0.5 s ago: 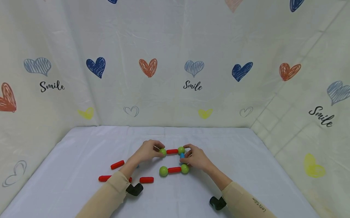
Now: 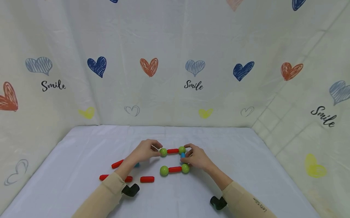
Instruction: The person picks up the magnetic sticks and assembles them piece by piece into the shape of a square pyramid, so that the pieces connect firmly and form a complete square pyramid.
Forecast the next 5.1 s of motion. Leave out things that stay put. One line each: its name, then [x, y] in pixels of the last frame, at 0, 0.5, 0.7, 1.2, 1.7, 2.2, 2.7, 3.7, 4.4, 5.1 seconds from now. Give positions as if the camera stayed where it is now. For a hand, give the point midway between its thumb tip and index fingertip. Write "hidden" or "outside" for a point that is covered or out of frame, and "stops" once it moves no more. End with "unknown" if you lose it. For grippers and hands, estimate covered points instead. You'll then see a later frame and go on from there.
red magnetic stick: [117, 164] [117, 164] [117, 164] [117, 164] [117, 164] [119, 164] [122, 159] [148, 154] [160, 159] [163, 160]
left hand: [166, 152] [161, 154] [157, 155] [143, 153] [130, 158] [127, 163] [129, 158] [154, 151] [165, 156] [167, 155]

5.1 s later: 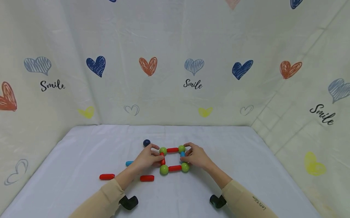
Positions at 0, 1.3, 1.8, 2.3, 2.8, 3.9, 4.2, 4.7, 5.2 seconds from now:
red magnetic stick: [147, 178] [147, 178] [147, 178] [147, 178] [149, 175] [158, 150] [161, 147] stops
left hand: [166, 154] [160, 157] [157, 172] [157, 179] [157, 177] [165, 150] [166, 147] [168, 146] [165, 147]

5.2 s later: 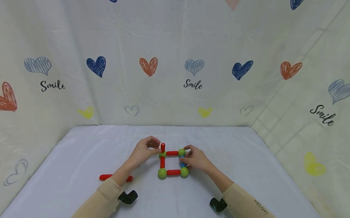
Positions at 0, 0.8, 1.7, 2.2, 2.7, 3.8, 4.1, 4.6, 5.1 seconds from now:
green magnetic ball: [162, 154] [164, 154] [169, 152] [168, 151] [171, 152] [177, 155] stops
red magnetic stick: [162, 163] [163, 163] [163, 158] [163, 158] [164, 158] [168, 157] stops
red magnetic stick: [163, 148] [164, 147] [169, 145] [169, 145] [171, 146] [178, 148] stops
blue magnetic stick: [129, 163] [129, 163] [133, 163] [134, 163] [139, 158] [153, 151] [157, 150] stops
left hand: [165, 148] [150, 155] [141, 165] [141, 165] [146, 159] [158, 151] [162, 150] stops

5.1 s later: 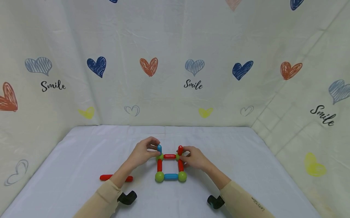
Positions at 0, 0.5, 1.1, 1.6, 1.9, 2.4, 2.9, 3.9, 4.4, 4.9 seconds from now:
green magnetic ball: [179, 157] [181, 158] [183, 159] [183, 160] [184, 161] [185, 165] [184, 170] [185, 172] [185, 175] [183, 178]
red magnetic stick: [170, 156] [172, 157] [174, 157] [174, 157] [175, 158] [177, 159] [180, 160] [180, 161] [182, 164] [182, 166]
red magnetic stick: [180, 150] [182, 151] [184, 153] [185, 154] [185, 155] [187, 158] [186, 163] [186, 164] [186, 168] [185, 170]
red magnetic stick: [129, 179] [129, 179] [129, 179] [129, 179] [126, 179] [126, 179] [128, 178] [142, 161] [148, 155] [155, 151]
blue magnetic stick: [160, 150] [162, 149] [165, 148] [165, 148] [166, 147] [170, 146] [176, 146] [177, 146] [180, 148] [183, 150]
left hand: [164, 149] [157, 153] [148, 167] [136, 177] [132, 181] [131, 182] [134, 180] [148, 164] [154, 156] [161, 152]
right hand: [183, 156] [185, 157] [187, 159] [187, 160] [188, 161] [189, 165] [190, 169] [183, 154] [185, 158] [187, 160]

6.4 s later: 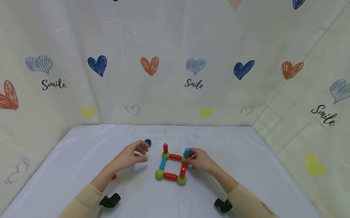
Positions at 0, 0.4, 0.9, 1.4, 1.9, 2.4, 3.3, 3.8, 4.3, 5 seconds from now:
green magnetic ball: [182, 180] [176, 182] [175, 182] [167, 180] [165, 180] [165, 180] [164, 179] [162, 178] stops
red magnetic stick: [184, 166] [183, 172] [183, 172] [178, 175] [177, 175] [177, 176] [176, 176] [174, 176] stops
red magnetic stick: [183, 173] [177, 175] [176, 175] [168, 172] [167, 172] [167, 172] [165, 172] [163, 170] stops
red magnetic stick: [166, 148] [170, 147] [171, 146] [178, 146] [180, 147] stops
red magnetic stick: [113, 177] [113, 177] [113, 177] [109, 175] [111, 174] [115, 171] [133, 155] [143, 152] [155, 149] [160, 149]
blue magnetic stick: [186, 153] [189, 157] [190, 158] [189, 164] [189, 166] [189, 166] [188, 168] [186, 169] stops
left hand: [152, 154] [145, 164] [128, 173] [119, 177] [116, 177] [121, 174] [139, 156] [149, 151] [161, 148] [166, 148]
right hand: [189, 159] [192, 164] [192, 165] [192, 170] [195, 166] [187, 157] [186, 158] stops

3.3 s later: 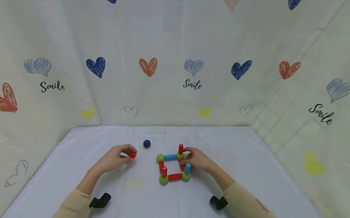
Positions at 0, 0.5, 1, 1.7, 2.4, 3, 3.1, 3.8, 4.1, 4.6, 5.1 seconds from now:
red magnetic stick: [132, 156] [142, 153] [155, 149] [160, 149] stops
blue magnetic stick: [188, 168] [186, 169] [185, 170] [185, 170] [184, 170] [184, 170] [184, 170] [181, 168] [179, 167] stops
left hand: [139, 157] [148, 152] [160, 148] [165, 149] [162, 151] [166, 168] [167, 169] [169, 168] [170, 167] [172, 166] [165, 159]
right hand: [185, 158] [185, 158] [185, 159] [184, 159] [190, 159] [188, 169] [188, 169] [184, 167] [182, 166] [181, 165] [188, 155]

